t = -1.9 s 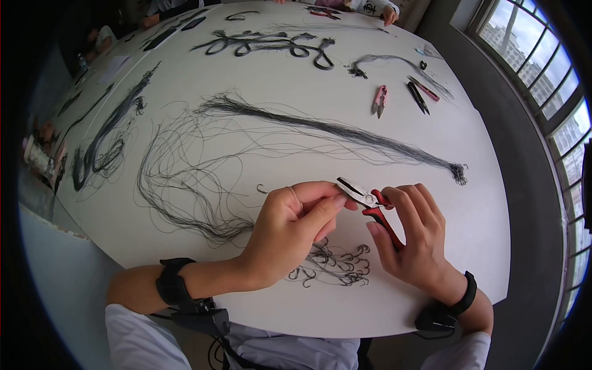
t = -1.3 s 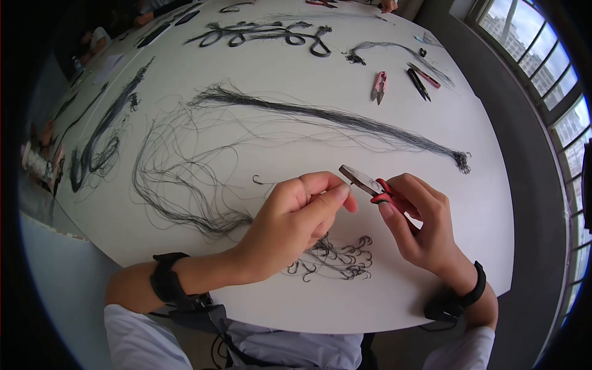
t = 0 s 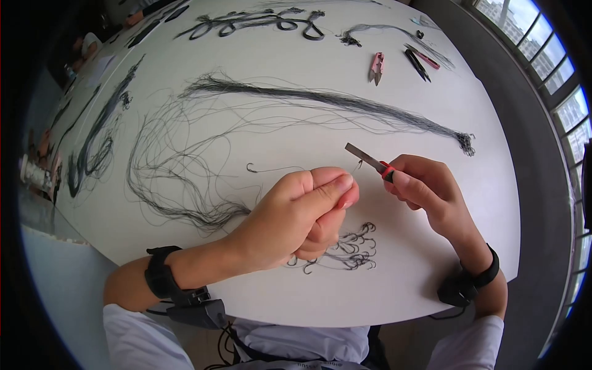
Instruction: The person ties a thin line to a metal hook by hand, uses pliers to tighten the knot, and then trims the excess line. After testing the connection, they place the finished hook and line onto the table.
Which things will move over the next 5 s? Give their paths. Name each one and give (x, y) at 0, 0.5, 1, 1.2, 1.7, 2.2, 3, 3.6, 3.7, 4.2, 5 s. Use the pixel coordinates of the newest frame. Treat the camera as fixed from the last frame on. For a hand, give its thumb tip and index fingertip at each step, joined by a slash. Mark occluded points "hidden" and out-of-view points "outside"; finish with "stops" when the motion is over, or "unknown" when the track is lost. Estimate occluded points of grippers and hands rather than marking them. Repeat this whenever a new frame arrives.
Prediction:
red-handled pliers: (384, 169) (380, 165) (383, 159) (453, 115) (372, 170) stops
metal hook with thin line: (360, 163) (359, 164) (363, 159) (333, 184) (365, 200) (385, 232) (380, 231) (376, 232) (377, 232) (375, 232) (379, 234)
left hand: (344, 171)/(337, 206) (341, 170)/(332, 202) (338, 167)/(331, 195) (325, 182)/(312, 222) (356, 196)/(333, 235) (370, 235)/(346, 272) (352, 229)/(367, 223) (352, 231)/(366, 225) (353, 229)/(367, 223) (349, 228)/(366, 226) (352, 231)/(370, 228)
right hand: (394, 174)/(391, 183) (389, 175)/(392, 170) (394, 171)/(399, 162) (459, 121)/(450, 139) (390, 195)/(388, 162) (392, 242)/(375, 244) (391, 238)/(378, 241) (394, 235)/(389, 232) (390, 243)/(391, 235) (391, 237)/(386, 234) (387, 242)/(379, 251)

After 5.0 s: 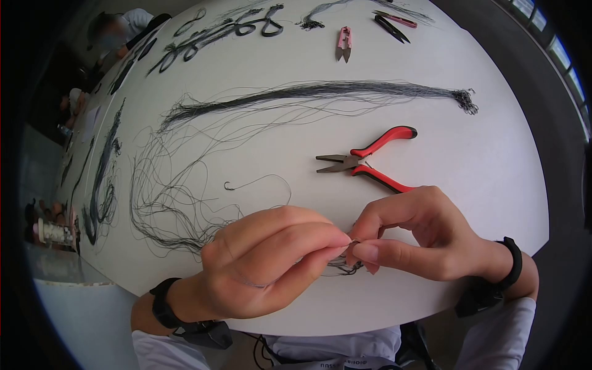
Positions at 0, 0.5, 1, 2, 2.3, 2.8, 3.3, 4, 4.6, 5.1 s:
right hand: (364, 251)/(358, 261) (362, 243)/(363, 243) (365, 245)/(369, 266) (364, 251)/(362, 257) (367, 245)/(360, 244) (362, 250)/(359, 251) (369, 239)/(360, 239) (372, 235)/(364, 235) (372, 238)/(368, 242) (370, 241)/(366, 241)

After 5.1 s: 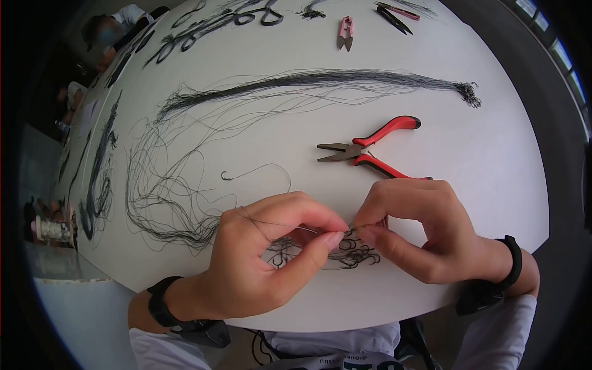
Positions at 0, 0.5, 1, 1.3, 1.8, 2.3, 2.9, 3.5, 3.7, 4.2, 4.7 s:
metal hook with thin line: (352, 229) (356, 212) (444, 92) (465, 94) hidden hidden hidden hidden hidden hidden hidden
metal hook with thin line: hidden hidden hidden hidden hidden (351, 226) (354, 217) (354, 213) (340, 209) (346, 203) (344, 212)
left hand: (319, 237)/(334, 230) (306, 202)/(325, 197) (120, 98)/(175, 83) (114, 98)/(169, 79) (276, 162)/(296, 171) (298, 193)/(312, 199) (294, 187)/(309, 195) (296, 192)/(309, 198) (294, 189)/(305, 194) (316, 215)/(323, 199) (316, 223)/(323, 216)
right hand: (374, 234)/(370, 234) (381, 214)/(375, 215) (448, 92)/(449, 99) (468, 88)/(469, 94) (436, 95)/(436, 97) (365, 218)/(359, 211) (365, 207)/(359, 201) (367, 205)/(356, 200) (366, 202)/(351, 201) (373, 195)/(351, 177) (360, 218)/(351, 202)

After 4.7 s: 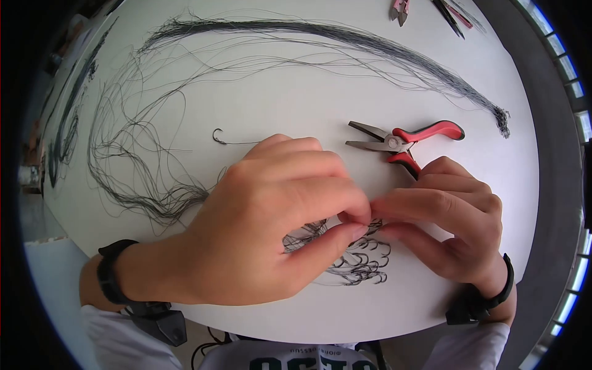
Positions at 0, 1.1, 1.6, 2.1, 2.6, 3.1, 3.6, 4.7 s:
metal hook with thin line: (373, 223) (378, 236) (382, 223) (454, 247) (533, 264) outside (334, 316) hidden
left hand: (332, 228)/(347, 224) (332, 232)/(355, 226) (339, 225)/(359, 228) (350, 246)/(364, 239) outside/(437, 350) unknown
right hand: (385, 231)/(387, 213) (369, 249)/(391, 204) (386, 232)/(397, 211) (458, 278)/(446, 282) (543, 306)/(475, 311) (379, 304)/(372, 308) (359, 263)/(364, 269) unknown

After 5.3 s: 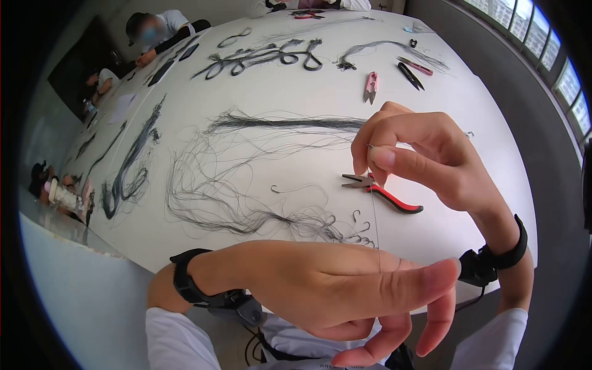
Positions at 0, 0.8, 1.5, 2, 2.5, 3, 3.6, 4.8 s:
metal hook with thin line: (371, 146) (329, 264) (387, 226) (385, 215) (369, 191) (341, 130) (331, 103) (363, 186)
left hand: (450, 262)/(403, 349) (278, 1)/(367, 30) (382, 213)/(363, 297) (367, 207)/(381, 257) (362, 201)/(365, 245) (336, 134)/(355, 163) (326, 104)/(347, 141) (356, 195)/(351, 230)
right hand: (383, 159)/(391, 184) (348, 264)/(343, 262) (410, 223)/(411, 222) (409, 214)/(404, 209) (391, 195)/(389, 183) (335, 227)/(335, 235) (333, 220)/(331, 222) (387, 193)/(375, 170)

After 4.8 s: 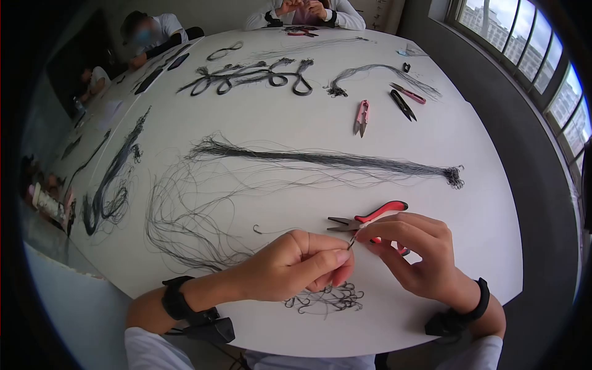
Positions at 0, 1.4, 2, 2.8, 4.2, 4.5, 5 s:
metal hook with thin line: (352, 242) (352, 260) (352, 270) (353, 265) (351, 257) (350, 258) (336, 232)
left hand: (343, 253)/(337, 287) (344, 264)/(343, 297) (345, 277)/(343, 310) (340, 273)/(343, 294) (343, 262)/(348, 263) (342, 262)/(346, 262) (327, 239)/(326, 240)
right hand: (376, 246)/(365, 227) (365, 257)/(364, 253) (366, 267)/(363, 261) (363, 264)/(363, 259) (365, 262)/(364, 254) (362, 258)/(362, 250) (369, 243)/(374, 223)

